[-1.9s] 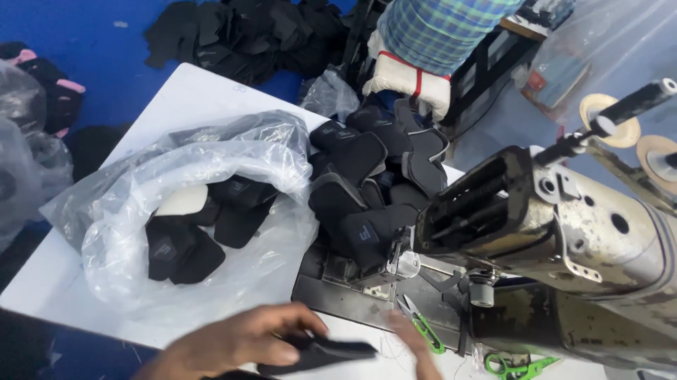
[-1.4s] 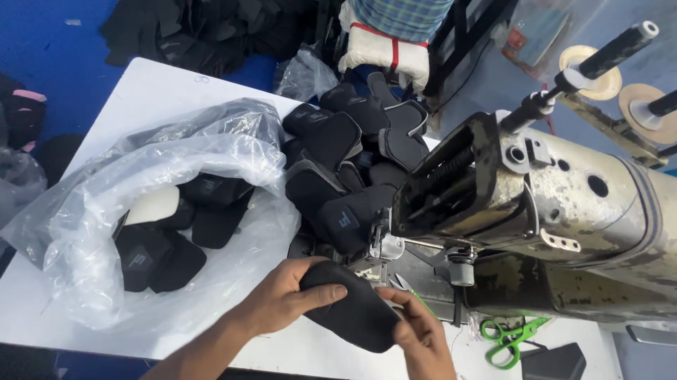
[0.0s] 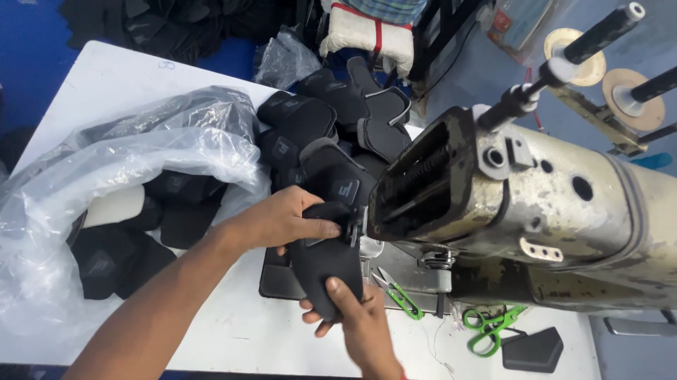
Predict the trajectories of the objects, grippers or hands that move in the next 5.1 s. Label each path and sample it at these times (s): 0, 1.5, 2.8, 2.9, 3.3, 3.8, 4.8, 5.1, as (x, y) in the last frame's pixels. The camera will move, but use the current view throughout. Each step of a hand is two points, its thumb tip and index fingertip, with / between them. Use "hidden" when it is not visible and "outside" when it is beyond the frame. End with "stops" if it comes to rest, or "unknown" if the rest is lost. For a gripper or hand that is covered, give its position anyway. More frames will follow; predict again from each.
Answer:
green thread snips: (400, 297) (400, 297) hidden hidden (388, 292) (429, 274) hidden hidden
black padded fabric piece: (344, 185) (344, 185) (327, 181) (339, 174) (302, 165) (349, 153) (360, 139) (347, 137)
black padded fabric piece: (326, 264) (295, 257) (322, 234) stops
pile of black padded pieces: (333, 121) (333, 121) (333, 121) (331, 111) (317, 115) stops
left hand: (336, 233)/(328, 239) (280, 257)/(287, 251) (332, 199)/(309, 162) (343, 187)/(323, 162) (314, 168)/(313, 164) (344, 162)/(334, 163) (357, 147)/(345, 144) (348, 147)/(332, 150)
right hand: (330, 282)/(312, 291) (337, 259)/(322, 264) (366, 275)/(352, 277) (384, 273)/(368, 273) (392, 314)/(400, 293) (433, 286)/(424, 279) (397, 228)/(398, 215) (423, 227)/(429, 223)

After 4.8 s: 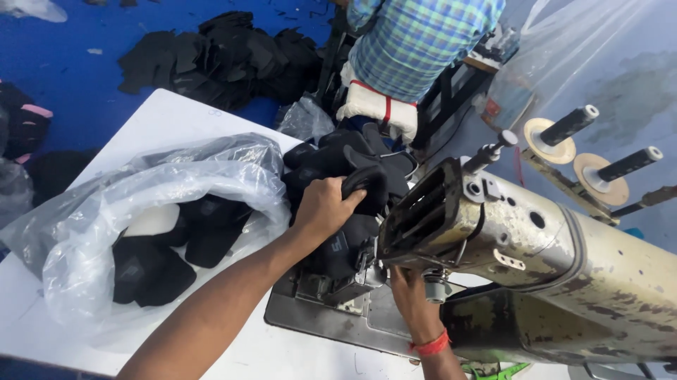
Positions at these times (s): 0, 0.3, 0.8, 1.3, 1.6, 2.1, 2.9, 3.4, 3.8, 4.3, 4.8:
clear plastic bag of pads: (159, 232) (159, 232) (159, 232) (159, 232) (159, 232) (194, 239) (190, 237) stops
black padded fabric piece: (365, 187) (353, 185) (342, 211) (344, 211) (342, 218) stops
black padded fabric piece: hidden hidden hidden hidden hidden hidden (250, 307) (303, 310) (316, 329) (331, 327) (340, 310)
left hand: (363, 192)/(352, 189) (354, 192)/(340, 193) (325, 262)/(323, 236) (335, 230)/(331, 206) (310, 281)/(310, 277) (79, 211)/(68, 219) (234, 305)/(223, 278) (262, 321)/(269, 298) (289, 335)/(306, 310) (319, 328)/(331, 306) (340, 285)/(343, 280)
right hand: (390, 270)/(393, 258) (414, 270)/(420, 267) (365, 306)/(372, 300) (372, 307)/(374, 302) (363, 309)/(371, 302) (355, 308)/(370, 302) (367, 315)/(379, 310) (332, 358)/(338, 324) (338, 373)/(350, 336) (371, 370)/(366, 332) (366, 328)/(361, 323)

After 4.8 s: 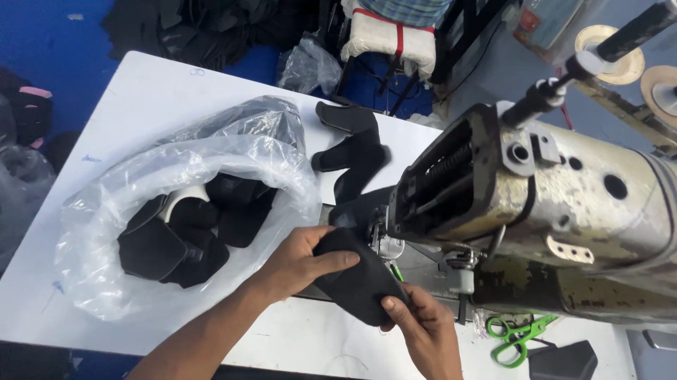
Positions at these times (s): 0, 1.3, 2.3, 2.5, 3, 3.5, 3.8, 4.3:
black padded fabric piece: (360, 277) (355, 220) (336, 269) (342, 263) (346, 235) (361, 221) stops
black padded fabric piece: hidden hidden hidden hidden hidden hidden (240, 194) (218, 215)
left hand: (352, 260)/(356, 252) (374, 199)/(374, 194) (321, 281)/(329, 275) (332, 279)/(339, 275) (334, 252)/(341, 249) (326, 206)/(317, 206) (247, 211)/(216, 172) (194, 244)/(191, 219)
right hand: (387, 300)/(382, 293) (357, 255)/(344, 261) (373, 267)/(367, 263) (378, 274)/(376, 264) (362, 277)/(355, 286) (336, 290)/(331, 294) (344, 307)/(340, 309) (336, 317)/(332, 318)

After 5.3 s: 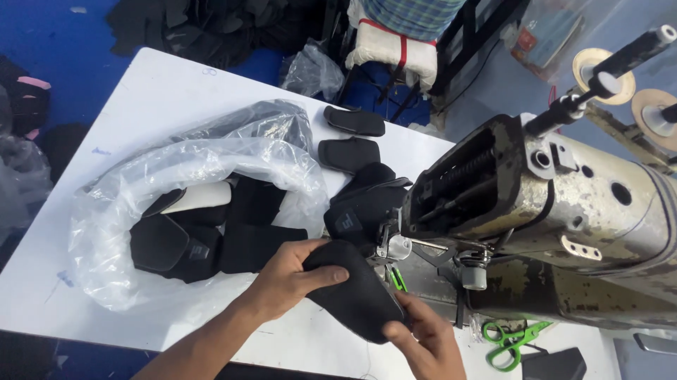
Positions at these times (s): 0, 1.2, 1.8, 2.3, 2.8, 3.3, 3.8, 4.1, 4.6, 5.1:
black padded fabric piece: (352, 289) (365, 238) (346, 217) (339, 254) (353, 242) (353, 232) (368, 219) stops
black padded fabric piece: (260, 248) (260, 248) (260, 248) (260, 248) (260, 248) (260, 248) (279, 239) (271, 232) (344, 292) (367, 272)
left hand: (343, 275)/(353, 257) (383, 208)/(381, 201) (345, 200)/(343, 190) (322, 268)/(327, 254) (346, 265)/(350, 261) (348, 250)/(350, 242) (289, 237)/(276, 211) (275, 249)/(263, 232) (330, 283)/(342, 261) (366, 247)/(368, 247)
right hand: (391, 322)/(389, 295) (367, 263)/(353, 270) (374, 255)/(359, 265) (380, 259)/(370, 261) (375, 278)/(375, 273) (370, 274)/(359, 283) (364, 307)/(356, 316) (354, 311)/(350, 315) (376, 311)/(381, 294) (400, 288)/(392, 280)

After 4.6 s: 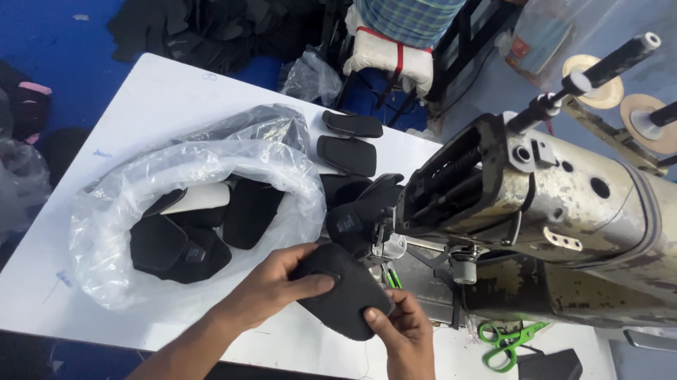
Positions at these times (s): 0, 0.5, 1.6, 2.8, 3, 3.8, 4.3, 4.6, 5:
black padded fabric piece: (341, 291) (367, 269) (363, 219) (347, 263) (351, 249) (365, 213) stops
black padded fabric piece: (252, 213) (252, 213) (252, 213) (252, 213) (252, 213) (252, 213) (261, 211) (259, 207) (322, 287)
left hand: (326, 280)/(338, 259) (362, 246)/(365, 247) (376, 196)/(377, 192) (338, 282)/(345, 275) (344, 270)/(348, 264) (351, 214)/(347, 207) (264, 241)/(234, 202) (266, 230)/(231, 192) (301, 338)/(308, 317)
right hand: (372, 311)/(377, 295) (395, 289)/(388, 281) (361, 250)/(347, 258) (383, 267)/(385, 258) (374, 279)/(389, 266) (356, 290)/(368, 291) (354, 306)/(364, 307) (350, 311)/(359, 311) (339, 308)/(328, 287)

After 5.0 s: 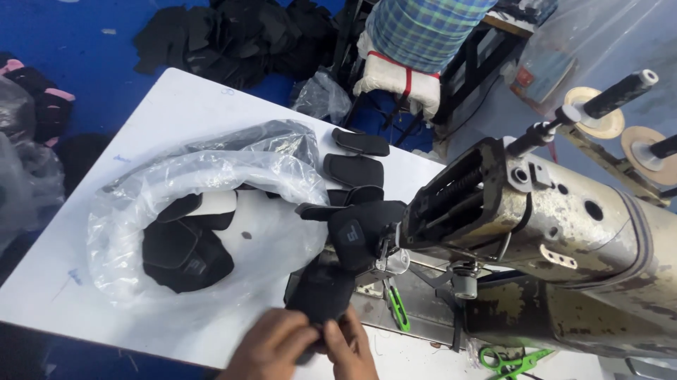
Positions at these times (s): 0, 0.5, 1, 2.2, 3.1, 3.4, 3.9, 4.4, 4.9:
black padded fabric piece: (320, 296) (345, 336) (365, 300) (361, 257) (340, 239) (336, 260) (354, 261) (360, 242) (367, 229)
left hand: (297, 347)/(305, 326) (342, 318)/(348, 298) (361, 288)/(363, 278) (375, 228)/(377, 225) (331, 234)/(335, 225) (323, 264)/(328, 251) (349, 277)/(352, 273) (354, 258)/(351, 255) (273, 241)/(272, 211)
right hand: (336, 319)/(325, 298) (364, 356)/(364, 328) (385, 322)/(379, 326) (366, 278)/(352, 284) (378, 263)/(364, 275) (375, 266)/(362, 269) (370, 296)/(366, 293) (372, 282)/(364, 287) (349, 294)/(343, 299)

